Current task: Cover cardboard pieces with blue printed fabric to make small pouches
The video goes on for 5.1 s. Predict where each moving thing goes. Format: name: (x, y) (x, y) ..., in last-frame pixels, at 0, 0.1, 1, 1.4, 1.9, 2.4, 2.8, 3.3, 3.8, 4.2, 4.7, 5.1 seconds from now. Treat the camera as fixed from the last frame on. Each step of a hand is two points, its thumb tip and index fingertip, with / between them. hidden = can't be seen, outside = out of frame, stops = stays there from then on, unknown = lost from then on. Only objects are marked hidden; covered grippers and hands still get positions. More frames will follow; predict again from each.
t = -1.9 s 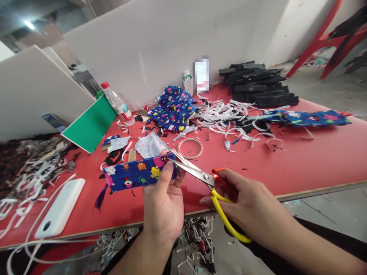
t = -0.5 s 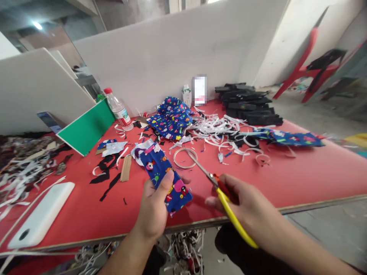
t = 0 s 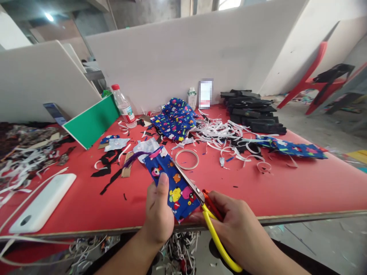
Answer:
scissors with yellow and red handles: (202, 199) (202, 198) (227, 178) stops
blue printed fabric pouch: (171, 183) (174, 187) (206, 226) (204, 230) (202, 237) (195, 203) (206, 191) (206, 190) (204, 201) (199, 213) (201, 211) (211, 204)
right hand: (191, 214)/(205, 217) (193, 213)/(211, 219) (205, 189)/(208, 204) (204, 183)/(209, 196) (195, 201)/(205, 212) (195, 190)/(207, 200) (209, 171)/(206, 181) (207, 175)/(204, 185) (202, 182)/(202, 195) (193, 193)/(201, 208) (190, 195)/(198, 201) (207, 183)/(210, 199)

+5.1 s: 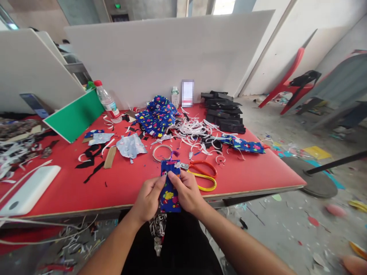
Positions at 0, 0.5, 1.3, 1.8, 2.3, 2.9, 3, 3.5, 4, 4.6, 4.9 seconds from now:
blue printed fabric pouch: (170, 187) (165, 208) (253, 130) (243, 139) hidden hidden hidden hidden hidden hidden hidden
stack of blue printed pouches: (244, 144) (244, 144) (244, 144) (244, 144) (242, 137) (193, 144) (170, 159) (158, 159) (163, 170) (167, 172) (165, 163)
left hand: (165, 176)/(169, 188) (161, 176)/(163, 190) (162, 177)/(168, 177) (162, 177)/(167, 177) (163, 176)/(167, 176) (173, 169)/(175, 158) (171, 162)/(175, 153) (147, 142)/(160, 148) (168, 167)/(171, 156) (169, 161)/(169, 156) (170, 162)/(169, 151)
right hand: (168, 172)/(171, 184) (160, 181)/(165, 180) (261, 120)/(273, 116) (245, 146)/(251, 134) (246, 142)/(248, 136) (192, 158)/(193, 143) (173, 170)/(173, 155) (171, 165)/(167, 149) (177, 163)/(162, 161) (183, 160)/(165, 161) (179, 166)/(164, 156)

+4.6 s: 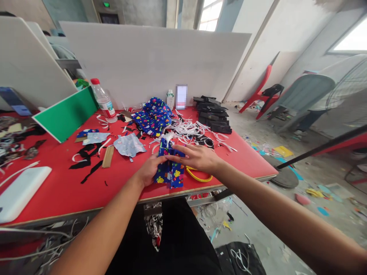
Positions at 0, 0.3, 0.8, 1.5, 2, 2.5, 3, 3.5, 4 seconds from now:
stack of blue printed pouches: (170, 167) (168, 158) (174, 160) (173, 160) (233, 133) (241, 147) stops
loose blue printed fabric: (153, 116) (153, 116) (153, 116) (153, 116) (153, 116) (153, 116) (153, 116) (154, 98) (149, 99)
left hand: (171, 156)/(170, 153) (172, 157)/(170, 148) (174, 157)/(171, 146) (180, 166)/(176, 151) (182, 172)/(174, 152) (179, 172)/(177, 160) (169, 147)/(164, 136) (148, 80)/(143, 82) (139, 113)/(144, 109)
right hand: (182, 156)/(166, 157) (179, 161)/(166, 152) (180, 158)/(182, 146) (164, 179)/(170, 148) (220, 139)/(232, 127) (209, 135)/(215, 123) (179, 123)/(182, 131) stops

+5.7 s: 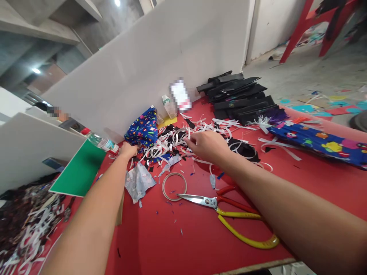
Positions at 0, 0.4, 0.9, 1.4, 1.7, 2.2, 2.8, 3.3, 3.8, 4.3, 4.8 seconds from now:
stack of blue printed pouches: (321, 143) (321, 143) (321, 143) (321, 143) (321, 143) (321, 143) (364, 130) outside outside outside outside
dark brown cardboard rectangle: hidden hidden (125, 151) (114, 187) (147, 229) (150, 224) stops
left hand: (136, 145)/(131, 143) (135, 146)/(130, 143) (125, 153)/(121, 151) (113, 179)/(110, 182) (142, 216)/(141, 211) (141, 212)/(140, 206) (139, 212)/(139, 205) outside (206, 261)/(209, 256) (212, 274)/(216, 270) outside/(211, 272)
right hand: (186, 139)/(195, 147) (188, 137)/(195, 145) (187, 138)/(195, 146) (188, 139)/(196, 145) (190, 131)/(199, 139) (263, 133)/(280, 117) (309, 136)/(334, 135) outside unknown

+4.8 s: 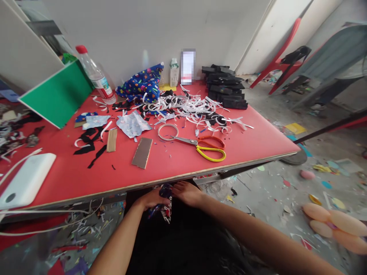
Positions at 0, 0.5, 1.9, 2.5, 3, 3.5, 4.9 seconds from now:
stack of blue printed pouches: (162, 199) (174, 201) (172, 203) (173, 208) (174, 208) (175, 201) hidden
left hand: (171, 196)/(172, 193) (177, 199)/(176, 192) (177, 200)/(176, 195) (179, 204)/(180, 199) (182, 207)/(183, 203) (179, 202)/(178, 196) (173, 183)/(172, 176)
right hand: (172, 196)/(172, 195) (178, 201)/(177, 194) (178, 187)/(176, 182) (179, 201)/(177, 195) (180, 202)/(177, 195) (177, 199)/(175, 193) (172, 188)/(168, 183)

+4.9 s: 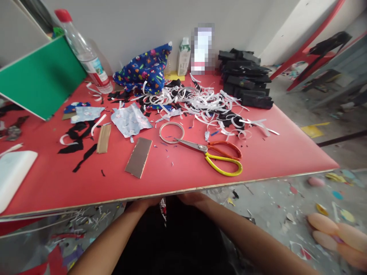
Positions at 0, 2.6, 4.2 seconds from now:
left hand: (173, 189)/(172, 179) (170, 195)/(171, 186) (170, 196)/(172, 184)

